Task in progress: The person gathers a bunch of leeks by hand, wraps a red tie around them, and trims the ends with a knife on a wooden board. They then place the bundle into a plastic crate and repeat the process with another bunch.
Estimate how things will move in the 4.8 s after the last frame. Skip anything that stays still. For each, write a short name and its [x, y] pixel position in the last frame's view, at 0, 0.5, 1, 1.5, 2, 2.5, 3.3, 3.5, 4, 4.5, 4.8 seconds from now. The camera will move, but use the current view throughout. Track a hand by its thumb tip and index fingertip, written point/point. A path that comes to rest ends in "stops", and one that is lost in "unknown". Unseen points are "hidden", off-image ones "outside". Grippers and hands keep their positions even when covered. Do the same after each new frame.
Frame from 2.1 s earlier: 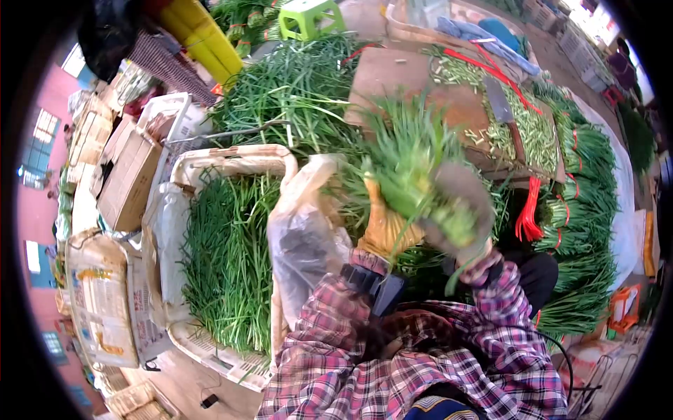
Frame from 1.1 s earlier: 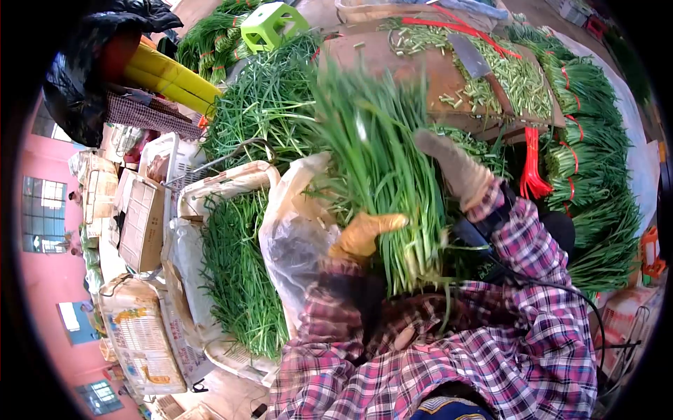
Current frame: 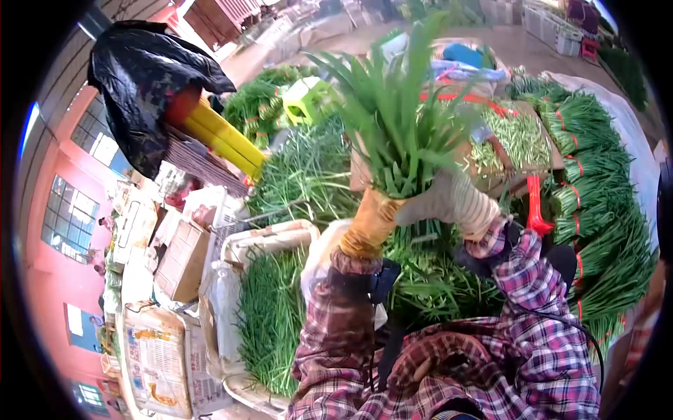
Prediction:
bunch of green leeks: [402, 157] [423, 181] [416, 187] [405, 188] [361, 160] [312, 165] [319, 188] [326, 178] [314, 125] [322, 132] [324, 117]
left hand: [408, 192]/[409, 166] [414, 221]/[409, 169] [414, 219]/[413, 166] [418, 189]/[422, 179] [361, 115]/[367, 92] [220, 77]/[230, 85] [234, 75]/[250, 84] [227, 72]/[242, 73] [236, 34]/[249, 35] [243, 52]/[261, 45] [260, 37]/[268, 35]
right hand: [401, 202]/[398, 153] [387, 195]/[384, 163] [392, 169]/[383, 154] [375, 149]/[380, 142] [421, 244]/[440, 199] [463, 284]/[461, 243] [431, 276]/[424, 242] [446, 286]/[440, 263] [361, 240]/[332, 212] [421, 295]/[402, 277] [359, 232]/[350, 218]

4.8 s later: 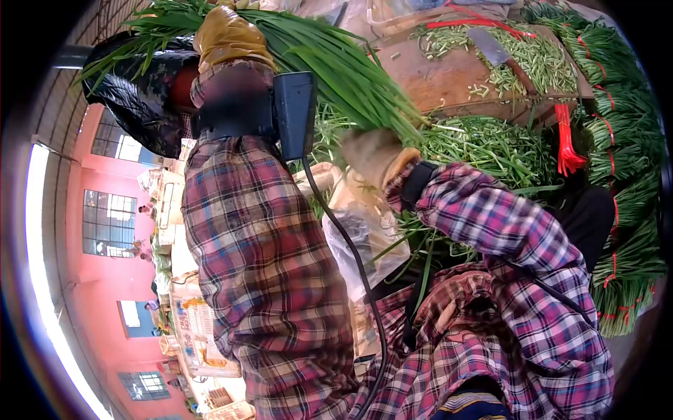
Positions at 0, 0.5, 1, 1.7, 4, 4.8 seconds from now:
bunch of green leeks: [310, 58] [329, 75] [317, 75] [328, 78] [306, 171] [315, 166]
left hand: [224, 7]/[231, 2] [237, 24]/[245, 22] [230, 42]/[238, 34] [236, 37]/[252, 31] [223, 185]/[204, 169] [222, 170]/[222, 157]
right hand: [369, 166]/[359, 153] [445, 250]/[438, 237] [389, 127]/[392, 98] [408, 128]/[399, 110] [454, 123]/[453, 119] [415, 163]/[402, 156]

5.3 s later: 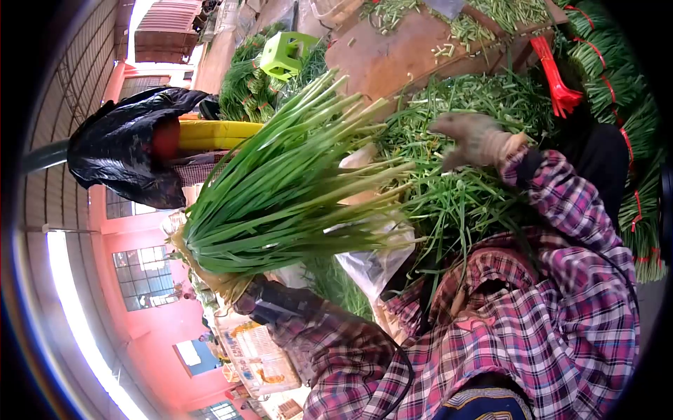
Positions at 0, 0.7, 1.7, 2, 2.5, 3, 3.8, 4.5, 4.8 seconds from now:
bunch of green leeks: [279, 189] [255, 172] [238, 159] [234, 138] [226, 142] [238, 143] [249, 140] [248, 157] [252, 159]
left hand: [195, 239]/[190, 221] [152, 205]/[158, 183] [124, 173]/[136, 154] [118, 167]/[133, 151] [114, 164]/[130, 144] [112, 170]/[128, 146] [131, 154]/[146, 129] [145, 168]/[148, 145] [153, 166]/[163, 150]
right hand: [445, 154]/[437, 125] [400, 134]/[389, 113] [421, 179]/[415, 174] [406, 178]/[393, 133] [440, 179]/[435, 163] [377, 140]/[362, 128] [417, 192]/[404, 186] [309, 108]/[310, 92] [338, 171]/[326, 169]

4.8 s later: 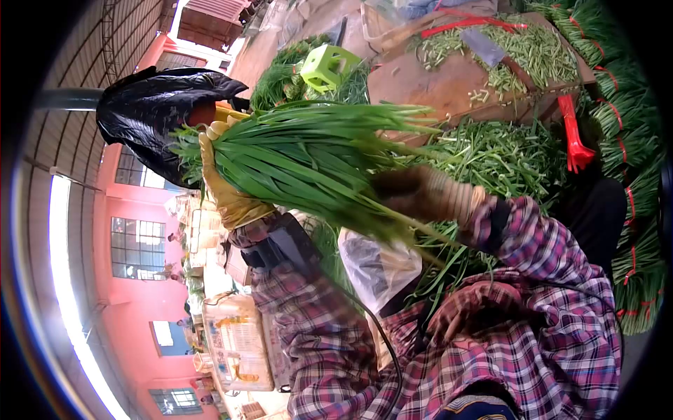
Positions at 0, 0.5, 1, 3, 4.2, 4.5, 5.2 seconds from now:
bunch of green leeks: [300, 157] [300, 183] [312, 176] [316, 214] [307, 273] [309, 278] [316, 275]
left hand: [202, 138]/[218, 125] [179, 158]/[191, 162] [171, 161]/[180, 169] [182, 200]/[196, 214] [160, 307]/[166, 292] [164, 316]/[172, 304] [169, 309]/[174, 297]
right hand: [380, 185]/[368, 181] [407, 183]/[387, 176] [467, 196]/[468, 192] [429, 228]/[428, 227] [469, 199]/[470, 195] [407, 214]/[396, 204] [491, 141]/[483, 148]

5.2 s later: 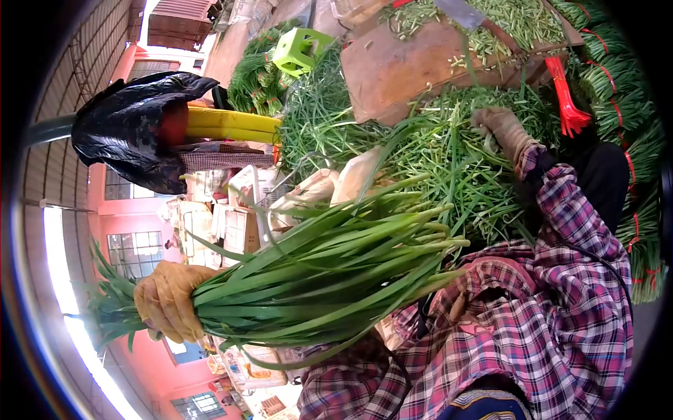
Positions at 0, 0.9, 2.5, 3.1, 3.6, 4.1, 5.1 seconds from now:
bunch of green leeks: [300, 275] [306, 293] [299, 231] [301, 237] [294, 232] [286, 235] [282, 240]
left hand: [155, 333]/[157, 319] [152, 339]/[167, 345] [153, 225]/[161, 233] [196, 248]/[211, 247] stops
right hand: [478, 108]/[470, 116] [392, 199]/[375, 195] [433, 173]/[410, 184] [413, 208]/[397, 196] [460, 166]/[458, 148] [375, 203]/[388, 191] [328, 201]/[326, 186]

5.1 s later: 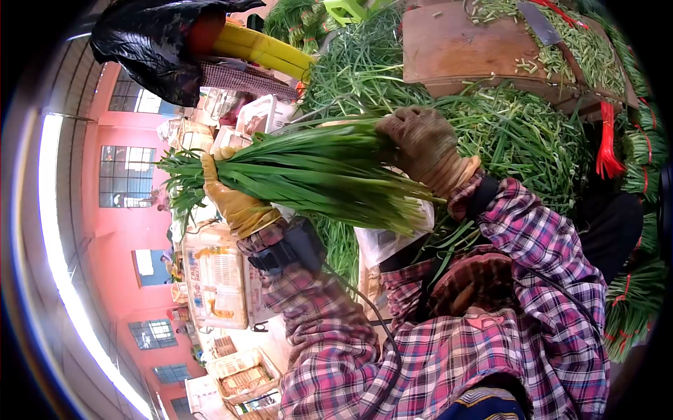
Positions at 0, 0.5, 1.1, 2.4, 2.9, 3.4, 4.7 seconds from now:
bunch of green leeks: [305, 171] [308, 171] [315, 164] [365, 212] [374, 210] [369, 219] [388, 213]
left hand: [204, 154]/[218, 155] [210, 152]/[225, 153] [211, 159]/[233, 145] [303, 239]/[313, 228] [312, 239]/[323, 227] [311, 240]/[318, 228] [328, 241]/[339, 231]
right hand: [378, 141]/[382, 124] [425, 116]/[409, 108] [421, 165]/[408, 143] [399, 191]/[383, 176] [455, 157]/[452, 144] [399, 198]/[392, 195] [422, 161]/[420, 156]

